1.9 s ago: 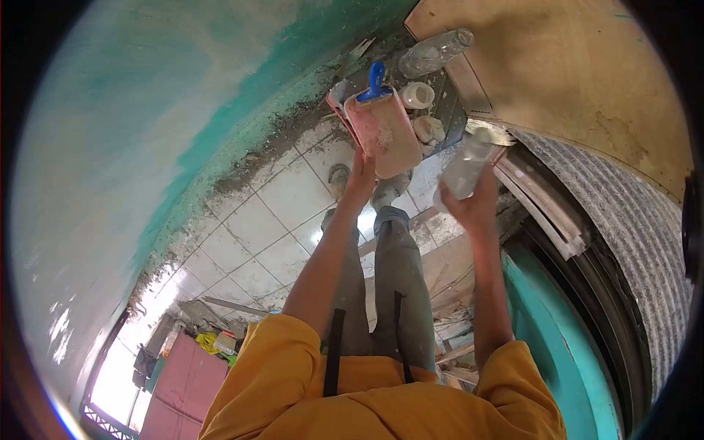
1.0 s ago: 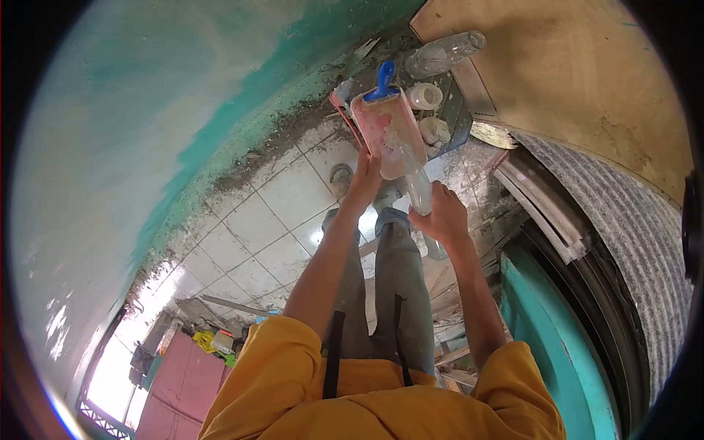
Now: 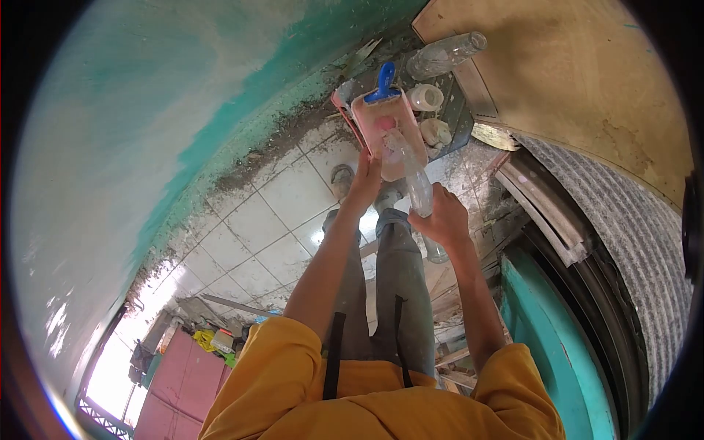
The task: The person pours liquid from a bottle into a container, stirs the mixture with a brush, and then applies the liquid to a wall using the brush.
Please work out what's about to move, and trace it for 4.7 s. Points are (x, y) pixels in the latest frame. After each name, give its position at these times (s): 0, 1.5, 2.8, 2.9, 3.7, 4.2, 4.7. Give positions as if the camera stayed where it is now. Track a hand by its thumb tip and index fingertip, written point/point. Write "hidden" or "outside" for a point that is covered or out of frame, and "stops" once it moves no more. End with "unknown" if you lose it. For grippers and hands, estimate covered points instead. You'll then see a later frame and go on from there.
pink rectangular plastic container: (389, 133) (382, 131) (344, 213) (332, 225) (227, 355) (281, 390) (246, 403)
blue-handled paintbrush: (384, 88) (363, 84) (252, 112) (303, 243) hidden outside outside
clear plastic bottle: (418, 188) (483, 111) hidden hidden hidden hidden (478, 102)
left hand: (378, 150)/(371, 145) (367, 144)/(367, 141) (291, 260)/(299, 188) (276, 273)/(287, 199) (182, 400)/(208, 297) (229, 427)/(244, 339) (219, 437)/(235, 358)
right hand: (414, 213)/(433, 197) (464, 113)/(480, 98) (236, 163)/(289, 91) (250, 257)/(331, 204) unknown

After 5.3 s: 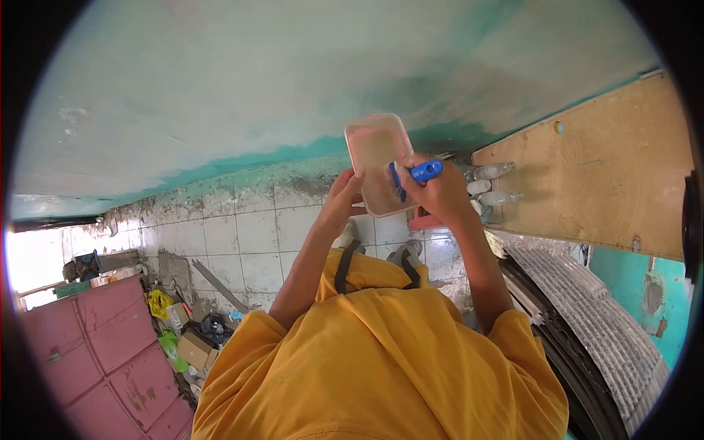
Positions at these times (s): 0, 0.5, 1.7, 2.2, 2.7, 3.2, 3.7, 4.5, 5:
pink rectangular plastic container: (382, 165) (352, 160) (369, 139) (359, 133) (294, 132) (242, 146) (249, 167) (207, 162) (167, 158)
blue-handled paintbrush: (411, 176) (368, 173) (396, 124) (384, 134) (307, 118) (241, 150) (247, 159) (198, 158) (158, 146)
left hand: (358, 169)/(364, 170) (325, 161)/(336, 165) (345, 144)/(350, 146) (336, 140)/(343, 144) (264, 139)/(281, 139) (214, 153)/(235, 155) (221, 175)/(241, 170) (181, 173)/(204, 168) (147, 166)/(168, 162)
right hand: (398, 173)/(410, 172) (355, 168)/(369, 169) (380, 118)/(395, 126) (372, 129)/(387, 130) (295, 116)/(310, 118) (229, 147)/(242, 149) (236, 151)/(250, 158) (186, 154)/(204, 156) (150, 142)/(160, 145)

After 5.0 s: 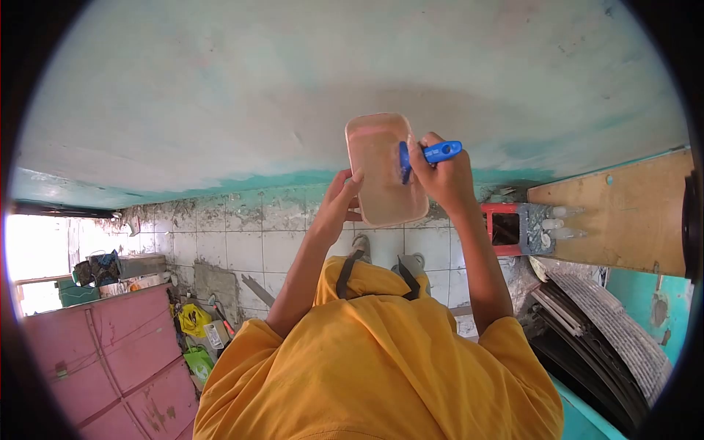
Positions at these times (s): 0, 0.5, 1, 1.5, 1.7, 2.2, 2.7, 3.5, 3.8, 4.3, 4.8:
pink rectangular plastic container: (385, 169) (379, 175) (387, 184) (390, 190) (388, 189) (339, 167) (277, 158) (275, 162) stops
blue-handled paintbrush: (424, 156) (418, 155) (419, 176) (419, 187) (413, 162) (359, 150) (296, 155) (283, 135) (281, 140) (278, 158) (276, 170)
left hand: (357, 172)/(363, 172) (349, 179)/(355, 179) (361, 193)/(365, 188) (365, 202)/(366, 194) (361, 201)/(362, 193) (307, 175)/(317, 172) (245, 163)/(267, 163) (241, 166)/(264, 164) stops
right hand: (409, 146)/(422, 157) (398, 148)/(414, 159) (400, 173)/(417, 177) (405, 184)/(420, 183) (399, 163)/(415, 165) (345, 154)/(360, 157) (282, 144)/(301, 151) (269, 132)/(286, 138) (267, 138)/(285, 142) (264, 152)/(280, 159) (264, 158)/(279, 167)

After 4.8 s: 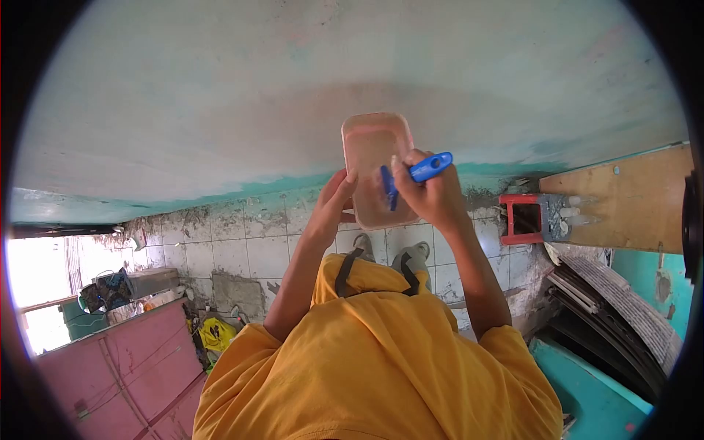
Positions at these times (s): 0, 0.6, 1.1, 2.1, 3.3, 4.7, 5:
pink rectangular plastic container: (381, 170) (385, 171) (376, 172) (363, 169) (365, 176) (381, 193) (393, 199)
blue-handled paintbrush: (410, 176) (403, 153) (419, 152) (407, 164) (403, 155) (421, 172) (437, 184)
left hand: (349, 172)/(356, 170) (352, 173)/(358, 170) (342, 174)/(351, 172) (331, 176)/(341, 172) (334, 184)/(342, 178) (350, 203)/(356, 195) (363, 212)/(367, 201)
right hand: (396, 162)/(411, 173) (388, 145)/(405, 160) (403, 144)/(421, 154) (391, 158)/(410, 170) (388, 145)/(404, 156) (405, 165)/(423, 176) (418, 183)/(435, 188)

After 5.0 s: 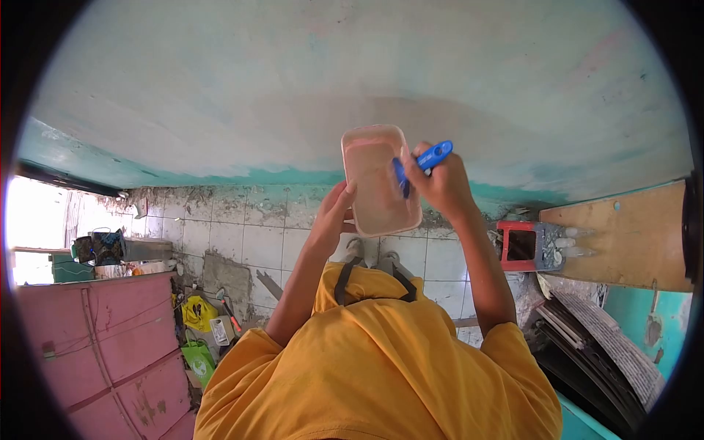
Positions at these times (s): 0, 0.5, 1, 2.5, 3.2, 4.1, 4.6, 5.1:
pink rectangular plastic container: (381, 180) (400, 195) (374, 179) (267, 130) (272, 133) (276, 136) (296, 132) (318, 135)
blue-handled paintbrush: (418, 164) (427, 159) (395, 156) (284, 86) (291, 100) (391, 100) hidden hidden
left hand: (350, 184)/(358, 182) (370, 200)/(372, 194) (343, 186)/(349, 180) (240, 135)/(258, 139) (247, 139)/(265, 143) (250, 142)/(265, 147) (267, 134)/(283, 143) (289, 143)/(304, 149)
right hand: (401, 160)/(416, 169) (415, 158)/(426, 166) (381, 151)/(396, 162) (270, 81)/(285, 88) (284, 95)/(295, 94) (388, 86)/(393, 93) unknown

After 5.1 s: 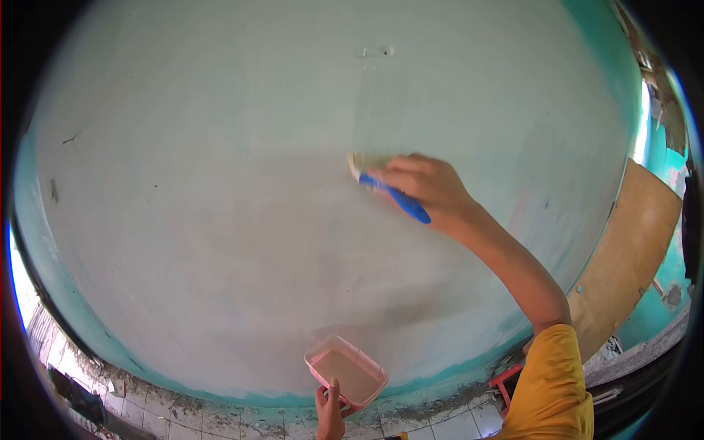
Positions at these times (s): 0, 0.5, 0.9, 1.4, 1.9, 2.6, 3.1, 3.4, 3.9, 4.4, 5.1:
pink rectangular plastic container: (347, 373) (339, 379) (334, 381) (324, 383) (312, 380) (303, 381) (305, 381) (306, 382) (307, 387) (303, 391) (298, 393)
blue-handled paintbrush: (385, 187) (409, 28) (379, 205) (354, 199) (348, 56) (338, 23) (342, 124) (320, 94) (318, 69) (300, 188) (301, 146)
left hand: (330, 382)/(333, 384) (323, 387)/(327, 390) (317, 388)/(321, 391) (307, 389)/(311, 391) (293, 386)/(299, 389) (282, 384)/(292, 382) (284, 385)/(294, 383) (285, 387)/(295, 386) (287, 392)/(298, 391) (284, 395)/(295, 394) (280, 398)/(291, 396)
right hand: (384, 191)/(373, 177) (405, 32)/(404, 20) (382, 208)/(372, 195) (356, 202)/(350, 190) (343, 63)/(346, 52) (325, 29)/(341, 21) (332, 136)/(334, 124) (313, 101)/(315, 87) (307, 84)/(311, 77) (292, 196)/(305, 186) (284, 162)/(304, 150)

